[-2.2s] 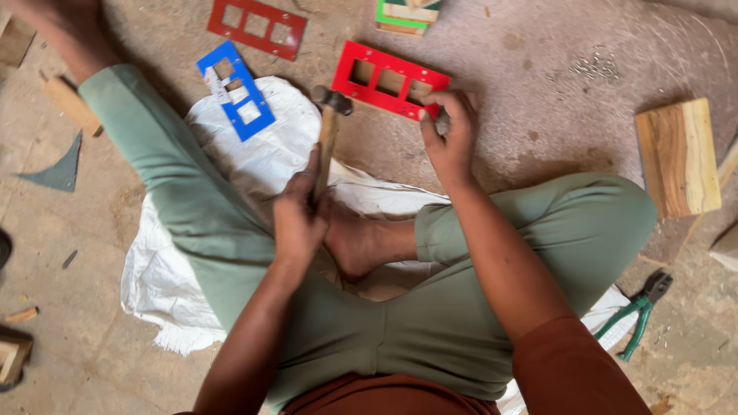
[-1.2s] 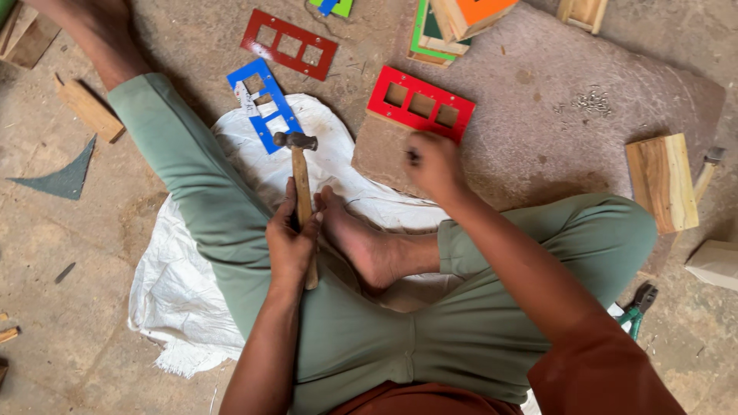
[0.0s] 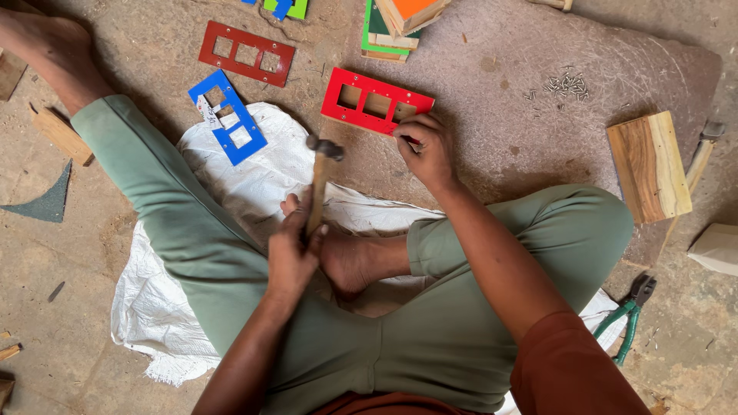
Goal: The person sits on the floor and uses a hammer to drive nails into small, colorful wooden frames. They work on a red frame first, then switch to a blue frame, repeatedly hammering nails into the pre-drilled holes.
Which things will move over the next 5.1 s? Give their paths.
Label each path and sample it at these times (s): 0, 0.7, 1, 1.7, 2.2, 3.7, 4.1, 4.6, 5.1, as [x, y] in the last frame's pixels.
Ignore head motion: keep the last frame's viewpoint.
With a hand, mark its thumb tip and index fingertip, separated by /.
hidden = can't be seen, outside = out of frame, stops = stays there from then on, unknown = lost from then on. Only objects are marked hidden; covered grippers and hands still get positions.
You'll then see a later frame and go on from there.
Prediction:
wooden-handled ball-peen hammer: [318, 188] [378, 144] [378, 145] [373, 144] [373, 141] [353, 200] [382, 168] [382, 151] [384, 134]
left hand: [321, 227]/[308, 187] [361, 203]/[365, 157] [360, 204]/[365, 158] [355, 201]/[362, 157] [354, 200]/[362, 157] [356, 253]/[347, 203] [362, 224]/[368, 191] [360, 216]/[367, 179] [356, 211]/[367, 162]
right hand: [401, 137]/[399, 134] [403, 134]/[415, 126] [401, 132]/[413, 125] [399, 132]/[411, 129] [398, 132]/[412, 127] [402, 145]/[431, 88] [405, 149]/[431, 97] [402, 142]/[428, 92] [404, 142]/[426, 91]

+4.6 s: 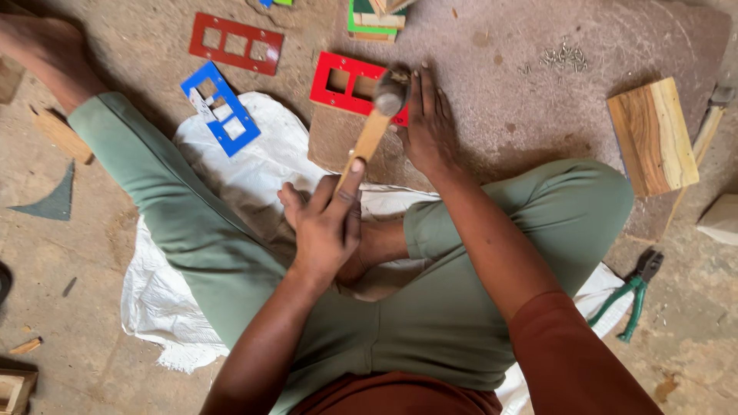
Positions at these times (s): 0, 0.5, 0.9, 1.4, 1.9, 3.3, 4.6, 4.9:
wooden-handled ball-peen hammer: [369, 138] [369, 120] [346, 130] [356, 142] [354, 133] [333, 178] [356, 125] [354, 131]
wooden box with bright red three-hole faceplate: [361, 89] [358, 88] [364, 83] [358, 90] [356, 88] [371, 105] [352, 109] [349, 110]
left hand: [350, 206]/[353, 169] [344, 202]/[351, 151] [333, 199]/[341, 152] [339, 204]/[347, 158] [335, 196]/[346, 148] [331, 236]/[326, 191] [336, 188]/[348, 141] [332, 198]/[344, 155]
right hand: [396, 127]/[419, 73] [398, 127]/[418, 72] [394, 124]/[423, 70] [385, 130]/[409, 71] [384, 130]/[409, 69] [424, 92]/[423, 109] [410, 101]/[411, 82] [407, 105]/[407, 86]

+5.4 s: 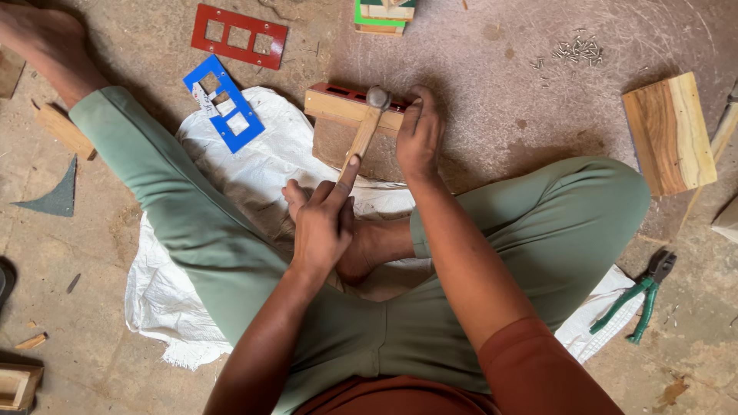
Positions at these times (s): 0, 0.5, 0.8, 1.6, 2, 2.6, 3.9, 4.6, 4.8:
wooden-handled ball-peen hammer: [363, 136] [362, 141] [331, 163] [347, 179] [354, 177] [353, 156] [349, 149] [353, 131] [353, 160]
wooden box with bright red three-hole faceplate: [357, 110] [360, 112] [357, 128] [353, 122] [350, 114] [347, 96] [343, 91] [345, 90] [342, 98]
left hand: [347, 203]/[354, 161] [340, 209]/[351, 164] [324, 224]/[322, 183] [337, 239]/[340, 199] [334, 235]/[342, 206] [328, 227]/[338, 186] [336, 210]/[345, 166] [338, 208]/[345, 160] [336, 232]/[347, 183]
right hand: [417, 103]/[415, 88] [417, 109]/[415, 93] [405, 131]/[404, 110] [390, 156]/[394, 102] [385, 151]/[391, 105] [383, 136]/[392, 79] [381, 131]/[389, 73] [379, 130]/[392, 73] [379, 137]/[387, 80]

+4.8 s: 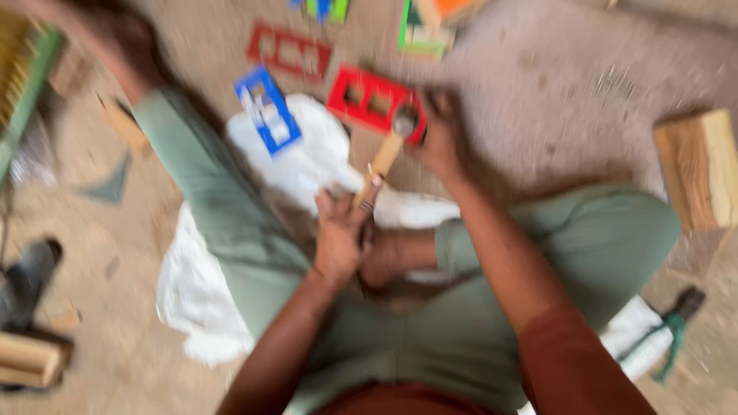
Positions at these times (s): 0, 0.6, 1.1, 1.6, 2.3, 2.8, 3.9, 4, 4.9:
wooden-handled ball-peen hammer: [385, 158] [330, 185] [320, 191] [317, 189] [348, 114] [354, 95] [306, 214] [306, 216] [364, 133]
wooden box with bright red three-hole faceplate: [376, 104] [393, 111] [402, 112] [395, 107] [412, 94] [414, 89] [422, 143] [416, 135] [414, 126]
left hand: [363, 226]/[379, 178] [330, 239]/[321, 196] [329, 241]/[313, 200] [328, 241]/[309, 198] [336, 182]/[338, 128] [335, 169]/[345, 117] [315, 266]/[298, 223] [316, 271]/[297, 229] [351, 191]/[360, 143]
right hand: [407, 142]/[420, 88] [425, 123]/[429, 107] [434, 141]/[440, 101] [403, 124]/[412, 92] [392, 116]/[411, 76] [395, 104]/[412, 80] [401, 138]/[406, 108] [389, 133]/[397, 99] [393, 158]/[414, 98]

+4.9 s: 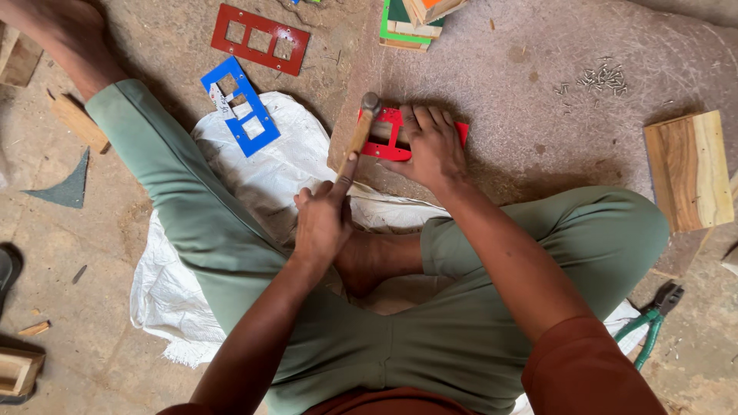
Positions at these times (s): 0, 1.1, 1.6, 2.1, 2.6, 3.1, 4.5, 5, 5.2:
wooden-handled ball-peen hammer: [357, 141] [377, 119] [315, 188] [303, 203] [307, 203] [314, 198] [345, 212] [362, 162] [365, 162]
left hand: [343, 200]/[353, 152] [353, 197]/[367, 148] [317, 243]/[308, 195] [312, 246]/[293, 205] [314, 244]/[295, 200] [321, 241]/[303, 195] [350, 241]/[339, 200] [349, 226]/[352, 182] [348, 225]/[357, 180]
right hand: [385, 164]/[407, 103] [387, 163]/[409, 107] [386, 163]/[410, 104] [564, 99]/[564, 87] [577, 92]/[581, 85] [574, 80]/[578, 76] [390, 138]/[397, 131] stops

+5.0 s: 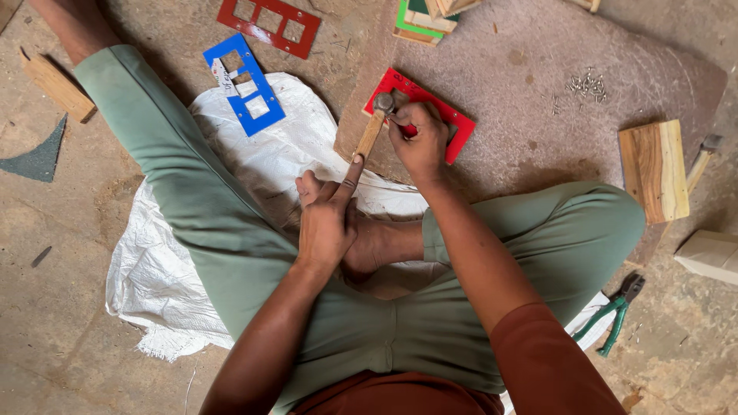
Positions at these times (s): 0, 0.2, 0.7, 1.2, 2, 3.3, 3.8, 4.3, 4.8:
wooden box with bright red three-hole faceplate: [419, 115] [419, 115] [419, 115] [419, 115] [419, 115] [418, 99] [415, 98] stops
left hand: [350, 203]/[358, 158] [348, 203]/[361, 157] [349, 196]/[355, 152] [347, 202]/[360, 156] [342, 200]/[348, 155] [343, 189]/[353, 146] [343, 189]/[353, 145] [344, 183]/[356, 137] [331, 166]/[354, 132]
right hand: [394, 120]/[403, 116] [393, 120]/[402, 115] [395, 117]/[404, 114] [395, 118]/[403, 116] [393, 119]/[402, 118] [388, 125]/[420, 69] stops

